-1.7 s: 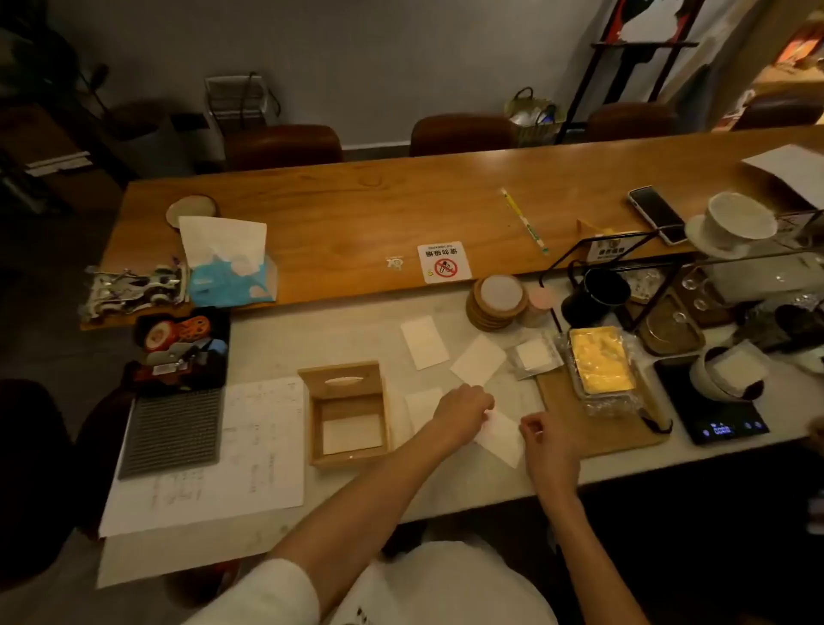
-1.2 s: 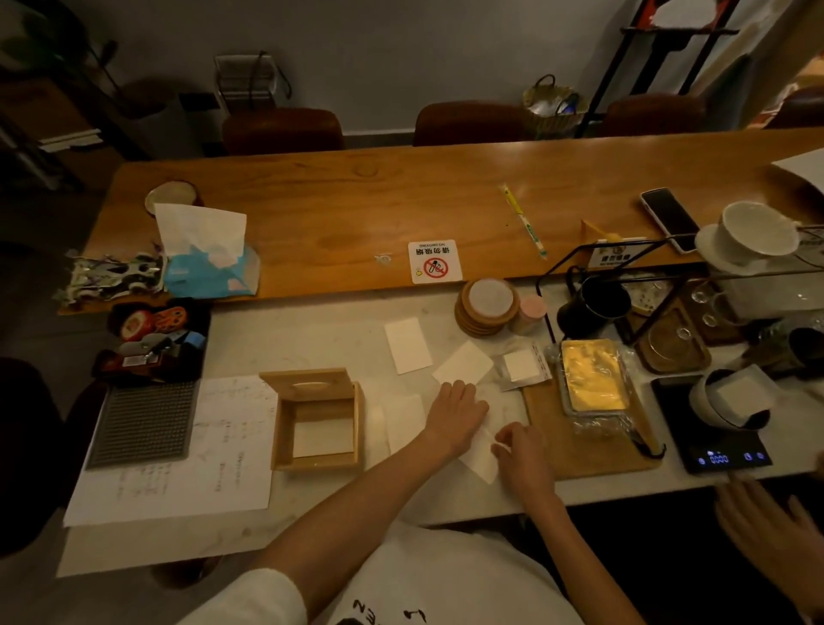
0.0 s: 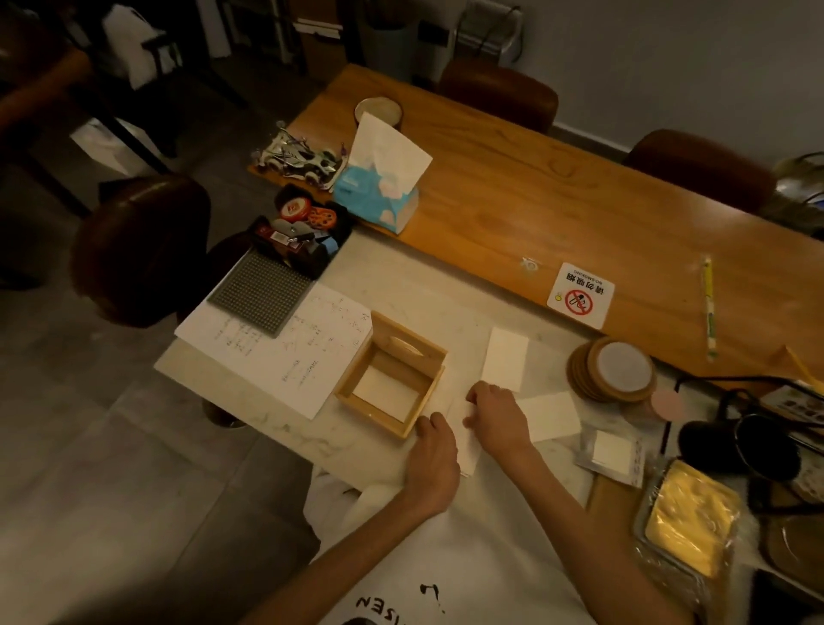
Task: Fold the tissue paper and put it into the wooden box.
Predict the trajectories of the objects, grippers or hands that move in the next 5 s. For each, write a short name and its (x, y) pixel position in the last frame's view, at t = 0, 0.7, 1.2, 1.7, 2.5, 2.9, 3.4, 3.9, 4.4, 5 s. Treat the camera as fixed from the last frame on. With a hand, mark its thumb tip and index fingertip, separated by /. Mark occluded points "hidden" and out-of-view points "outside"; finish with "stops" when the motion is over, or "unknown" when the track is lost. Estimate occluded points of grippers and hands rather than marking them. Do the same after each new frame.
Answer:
white folded tissue paper: (465, 441) (501, 361) (515, 368) (544, 412) (527, 433) (509, 445) (508, 455) (500, 456) (505, 451) (509, 449)
left hand: (452, 449)/(441, 428) (493, 370)/(477, 361) (510, 382)/(483, 364) (533, 413)/(511, 394) (506, 418)/(514, 413) (480, 448)/(494, 418) (485, 453)/(497, 429) (497, 458)/(494, 418) (484, 425)/(495, 409) (479, 448)/(496, 430)
right hand: (469, 416)/(474, 400) (510, 339)/(508, 330) (522, 352)/(521, 335) (566, 409)/(569, 396) (534, 449)/(542, 429) (531, 465)/(546, 438) (524, 469)/(545, 440) (522, 457)/(554, 436) (536, 455)/(541, 431) (527, 465)/(545, 436)

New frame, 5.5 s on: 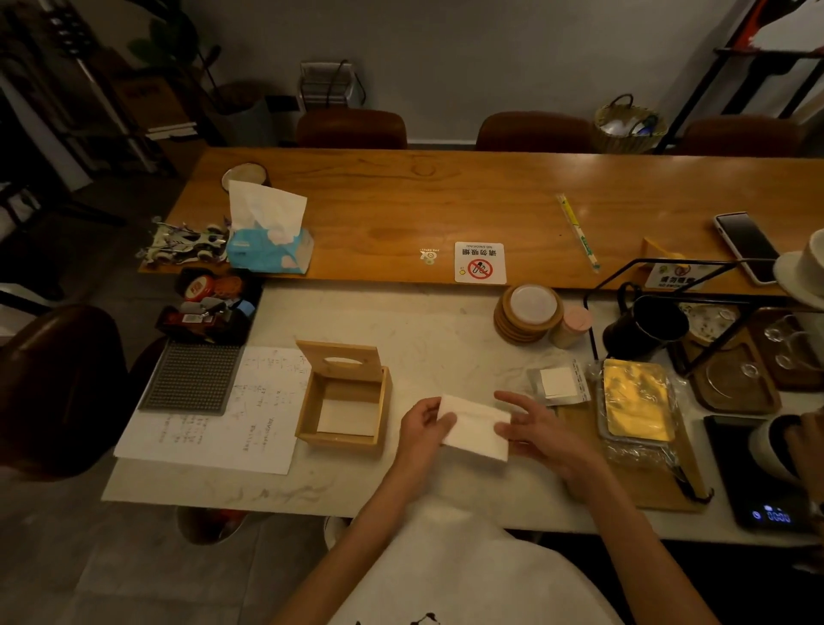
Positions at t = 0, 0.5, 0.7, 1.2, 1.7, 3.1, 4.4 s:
white folded tissue paper: (474, 428) (381, 427) (398, 398) (330, 402) (334, 422) (326, 419) (342, 417)
left hand: (452, 416)/(448, 399) (357, 407)/(364, 389) (287, 380)/(290, 362) (298, 402)/(310, 384) (301, 401)/(311, 396) (300, 408)/(308, 403) (311, 408)/(330, 384)
right hand: (493, 427)/(492, 394) (390, 425)/(384, 419) (395, 408)/(385, 394) (346, 391)/(334, 378) (347, 416)/(348, 414) (333, 415)/(330, 393) (365, 407)/(372, 402)

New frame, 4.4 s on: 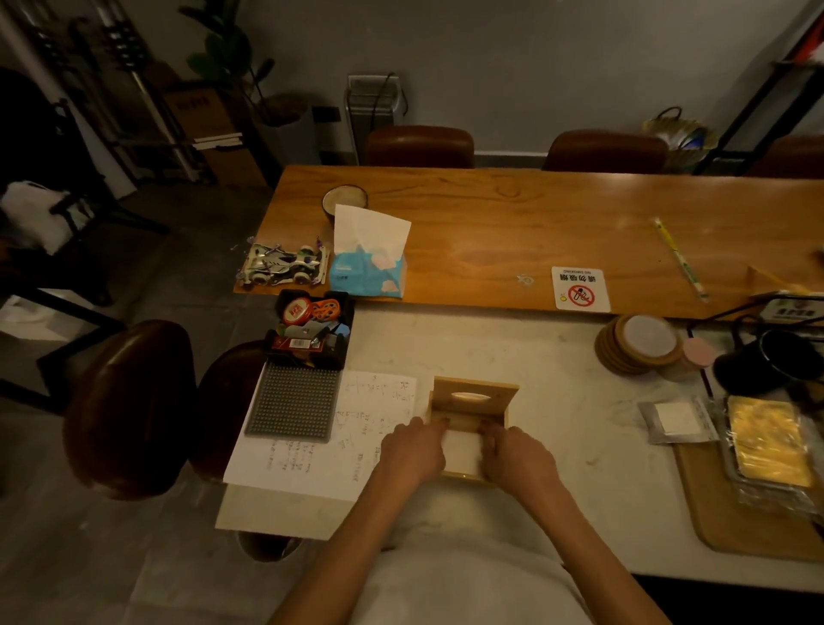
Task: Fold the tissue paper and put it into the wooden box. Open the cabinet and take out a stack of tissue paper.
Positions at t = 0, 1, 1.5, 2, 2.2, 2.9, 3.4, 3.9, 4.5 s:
white cabinet door with metal handle: hidden hidden hidden (412, 528) (412, 528) (412, 528) (403, 589) outside outside
left hand: (434, 441)/(445, 415) (437, 515)/(400, 471) (421, 508)/(407, 469) (420, 508)/(418, 476) (418, 518)/(419, 486) (408, 565)/(423, 548) (424, 584)/(434, 547) outside (291, 590)/(267, 576)
right hand: (487, 442)/(488, 435) (509, 520)/(528, 480) (524, 517)/(533, 476) (524, 519)/(530, 482) (528, 526)/(530, 490) (515, 582)/(507, 581) outside/(454, 612) outside (363, 505)/(362, 497)

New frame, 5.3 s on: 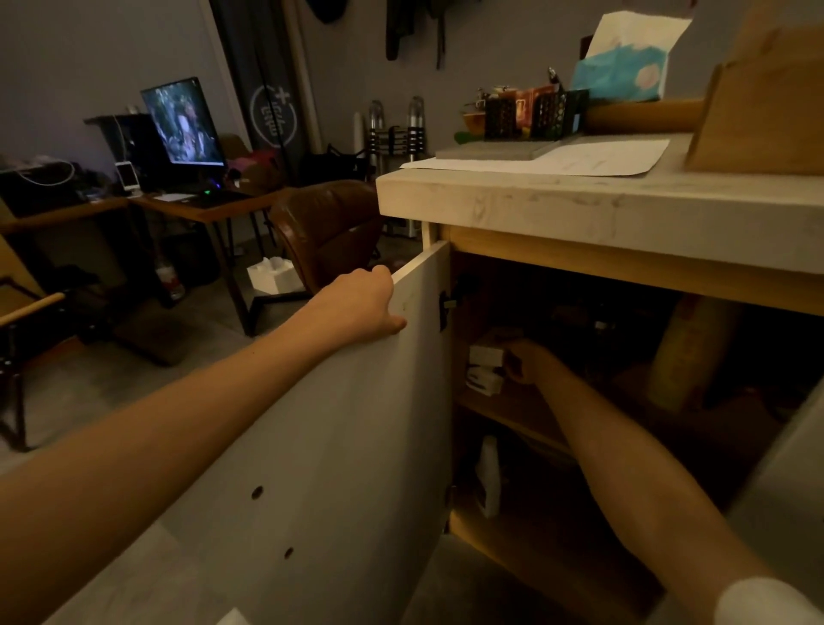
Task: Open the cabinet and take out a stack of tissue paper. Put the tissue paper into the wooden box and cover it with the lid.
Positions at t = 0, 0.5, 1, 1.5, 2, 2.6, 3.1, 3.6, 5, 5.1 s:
white cabinet door with metal handle: (335, 451) (356, 464) (422, 485) (549, 430) (550, 406) (534, 309) stops
thick stack of white tissues: (489, 352) (492, 388) (661, 499) outside (821, 553) outside outside outside (778, 135) (770, 131)
left hand: (404, 314)/(386, 285) (408, 329)/(385, 307) (387, 602)/(411, 438) (755, 490)/(654, 360) (729, 442)/(654, 331) (570, 171)/(581, 231) unknown
right hand: (494, 342)/(499, 351) (483, 370)/(487, 367) (649, 489)/(644, 430) outside (821, 541)/(819, 501) outside/(784, 130) outside outside outside outside

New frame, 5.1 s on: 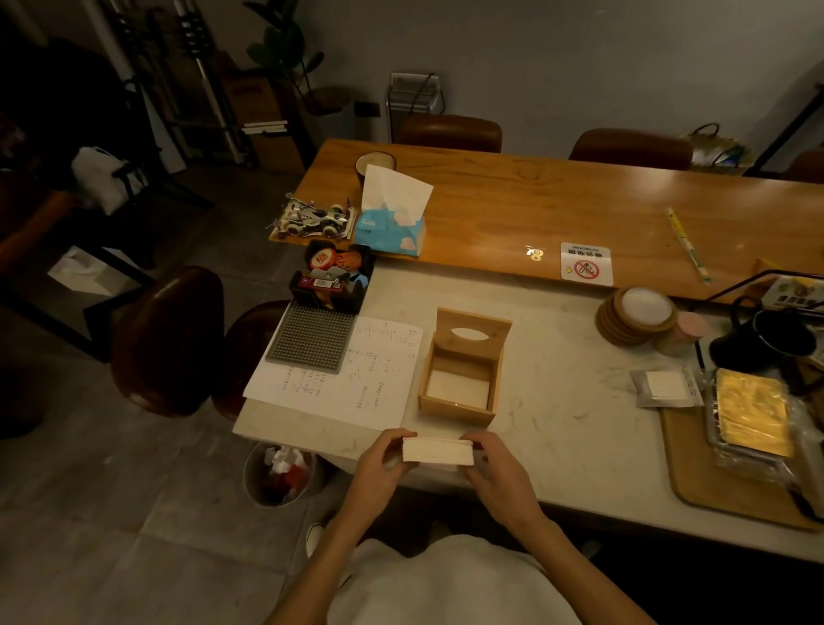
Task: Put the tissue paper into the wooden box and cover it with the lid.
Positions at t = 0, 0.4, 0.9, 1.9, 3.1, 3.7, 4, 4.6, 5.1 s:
wooden tissue box: (460, 389) (460, 389) (460, 389) (462, 389) (463, 389) (463, 390) (461, 392) (464, 400) (461, 413)
thick stack of white tissues: (438, 451) (435, 450) (436, 473) (458, 371) (451, 381) (450, 383) (446, 384) (465, 392) (460, 411)
left hand: (417, 459)/(416, 436) (413, 456)/(411, 440) (419, 453)/(429, 435) (421, 388)/(421, 373) (423, 389)/(424, 377) (422, 391)/(425, 381) (423, 387)/(419, 355) (438, 388)/(440, 377) (441, 426)/(437, 404)
right hand: (457, 464)/(460, 441) (461, 459)/(463, 441) (438, 479)/(433, 436) (460, 370)/(448, 340) (453, 376)/(450, 364) (454, 366)/(447, 372) (452, 372)/(437, 366) (488, 395)/(480, 381) (485, 421)/(484, 402)

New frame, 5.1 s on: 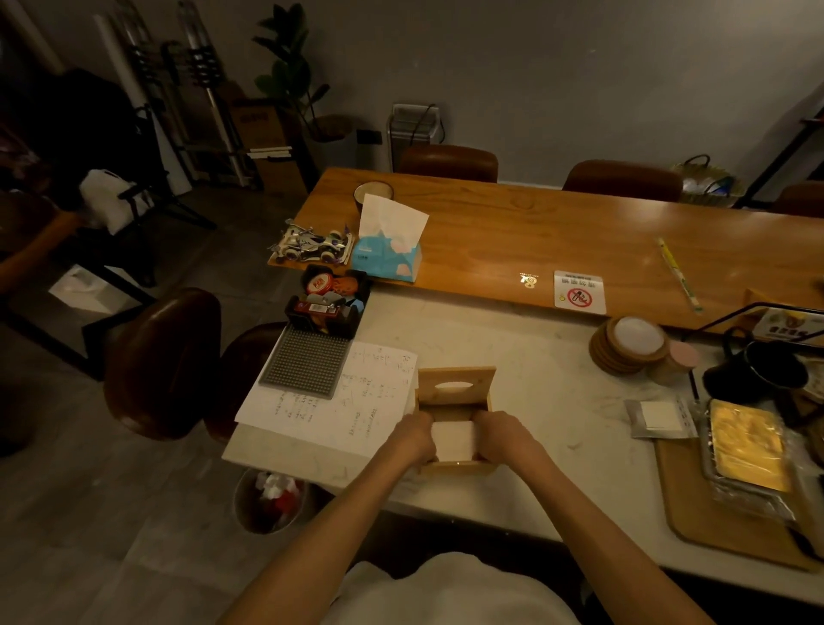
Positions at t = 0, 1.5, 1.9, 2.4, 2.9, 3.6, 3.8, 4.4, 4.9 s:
wooden lid with oval slot: (455, 385) (455, 385) (455, 385) (455, 385) (456, 406) (452, 429) stops
left hand: (434, 455)/(430, 432) (432, 451)/(430, 452) (433, 461)/(431, 459) (428, 468)/(450, 456) (410, 381)/(434, 377) (431, 447)/(418, 402) (430, 448)/(421, 403) (427, 449)/(420, 404) (444, 437)/(447, 418)
right hand: (478, 450)/(477, 430) (471, 448)/(483, 458) (477, 479)/(480, 450) (472, 477)/(463, 456) (525, 384)/(486, 382) (462, 416)/(460, 416) (447, 417)/(454, 431) (447, 414)/(453, 426) (474, 445)/(471, 442)

